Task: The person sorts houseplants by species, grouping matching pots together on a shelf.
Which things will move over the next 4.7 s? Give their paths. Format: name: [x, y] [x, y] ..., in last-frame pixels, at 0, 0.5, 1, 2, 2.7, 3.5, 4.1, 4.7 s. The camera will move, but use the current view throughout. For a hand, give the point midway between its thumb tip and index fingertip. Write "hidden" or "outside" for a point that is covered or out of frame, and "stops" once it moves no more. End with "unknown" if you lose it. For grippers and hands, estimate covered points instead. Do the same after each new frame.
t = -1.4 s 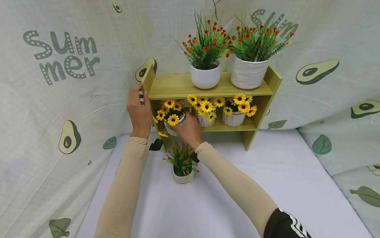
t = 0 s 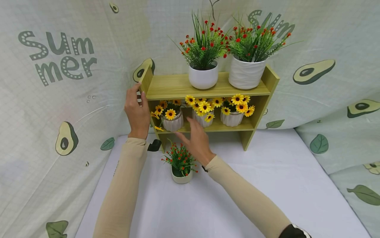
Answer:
red-flowered grass plant in a cream pot: [181, 167] [181, 167] [181, 167] [179, 165] [181, 166] [199, 162] [193, 117] [170, 79]
right hand: [183, 126] [206, 147] [197, 174] [180, 173] [184, 173] [200, 167] [195, 124] [172, 88]

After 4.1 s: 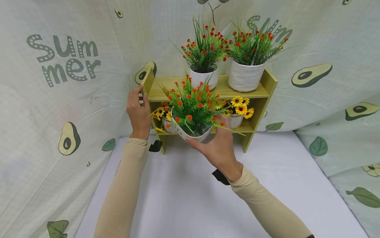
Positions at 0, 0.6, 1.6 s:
red-flowered grass plant in a cream pot: [194, 118] [171, 81] [167, 72]
right hand: [195, 124] [173, 90] [168, 77]

